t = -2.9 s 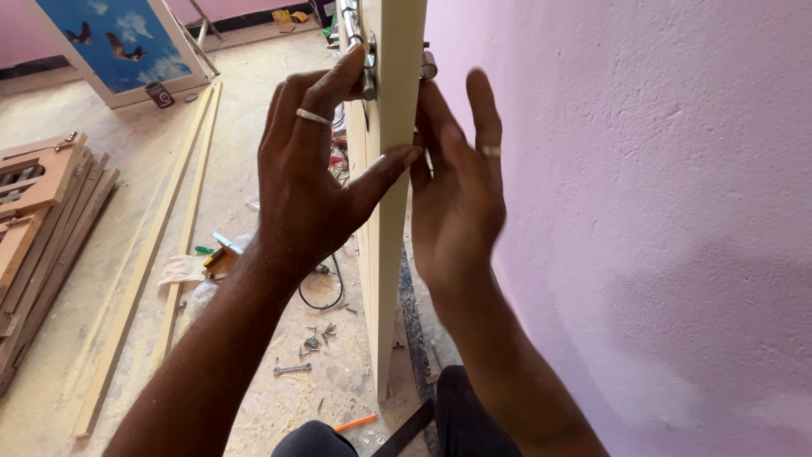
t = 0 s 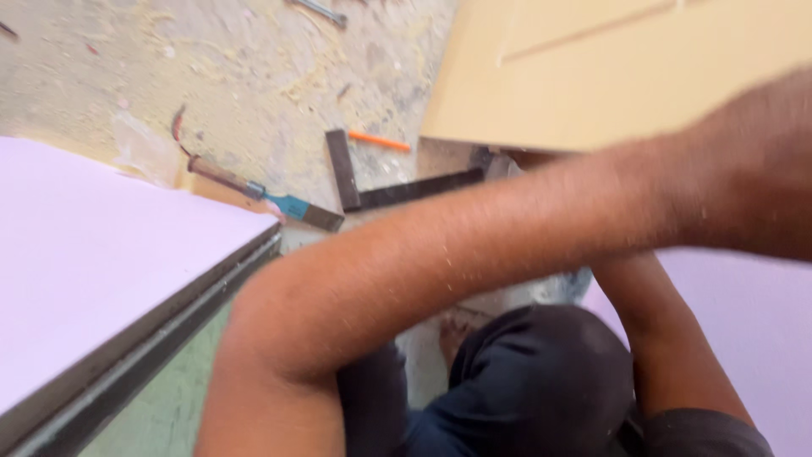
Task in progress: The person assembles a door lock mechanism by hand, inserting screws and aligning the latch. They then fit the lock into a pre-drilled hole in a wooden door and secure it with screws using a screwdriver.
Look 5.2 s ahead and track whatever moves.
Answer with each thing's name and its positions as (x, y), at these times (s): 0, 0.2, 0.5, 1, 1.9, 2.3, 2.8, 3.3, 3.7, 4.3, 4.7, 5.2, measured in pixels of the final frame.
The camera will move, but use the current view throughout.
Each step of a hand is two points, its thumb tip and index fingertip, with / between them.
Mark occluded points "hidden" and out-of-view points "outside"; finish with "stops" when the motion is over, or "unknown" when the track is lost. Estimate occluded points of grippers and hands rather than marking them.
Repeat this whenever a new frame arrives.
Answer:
right hand: (540, 110)/(534, 101) (496, 39)/(488, 31) (500, 76)/(487, 67) (546, 115)/(518, 98) outside unknown

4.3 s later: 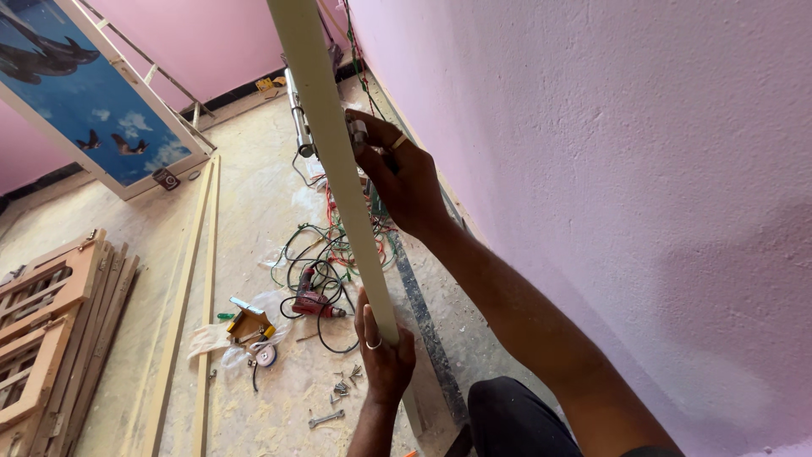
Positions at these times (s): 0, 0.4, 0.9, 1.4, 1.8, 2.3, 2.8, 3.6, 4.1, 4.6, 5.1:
steel sliding latch bolt with handle: (359, 132) (360, 113) stops
small steel latch guide bracket: hidden hidden hidden hidden (399, 143) (374, 68) (354, 54) (348, 55) (349, 54) (344, 52) (340, 54)
right hand: (360, 147)/(355, 112) (371, 98)/(358, 73) (371, 129)/(363, 90) (422, 179)/(415, 176) (410, 128)/(402, 118) (381, 50)/(363, 39) (366, 43)/(353, 22) (363, 32)/(347, 35) (361, 29)/(354, 31) (359, 44)/(341, 33) (350, 40)/(329, 32)

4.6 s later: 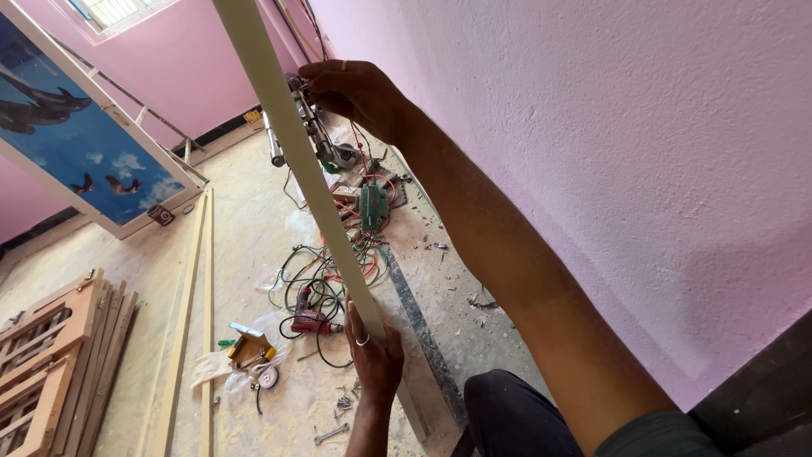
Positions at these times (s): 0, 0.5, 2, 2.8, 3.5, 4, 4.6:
small steel latch guide bracket: (301, 88) (298, 90) (308, 101) (305, 105) (305, 112) stops
left hand: (383, 325)/(349, 302) (382, 325)/(349, 302) (391, 327)/(347, 297) (275, 185)/(248, 132) (284, 146)/(268, 120) (282, 141)/(266, 118) (278, 142)/(264, 117)
right hand: (312, 81)/(298, 73) (304, 78)/(287, 73) (324, 107)/(306, 85) (319, 123)/(296, 89) (315, 118)/(297, 92) (320, 115)/(300, 89) (317, 118)/(305, 96)

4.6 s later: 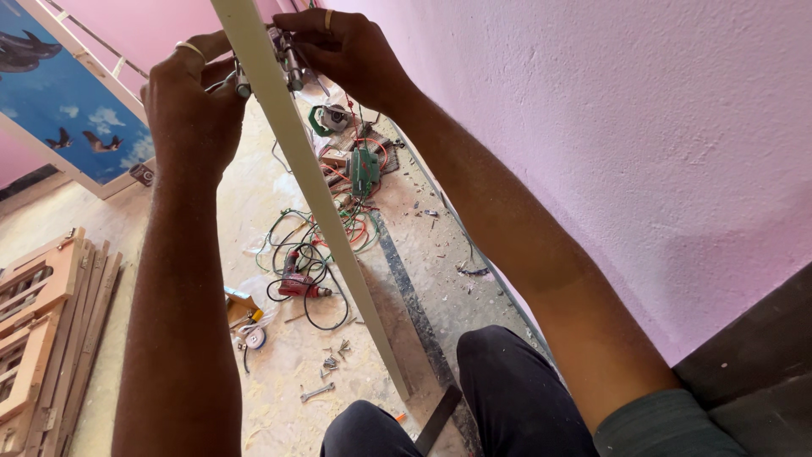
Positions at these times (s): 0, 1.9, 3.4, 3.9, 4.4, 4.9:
small steel latch guide bracket: (282, 39) hidden hidden hidden hidden (258, 64)
left hand: (250, 69)/(233, 37) (336, 349)/(314, 339) (350, 392)/(331, 377) (217, 188)/(197, 161) (191, 27)/(233, 39) (171, 18)/(221, 40)
right hand: (296, 47)/(283, 19) (424, 267)/(422, 259) (502, 340)/(505, 342) (420, 74)/(415, 75) (290, 17)/(291, 9) (269, 33)/(282, 24)

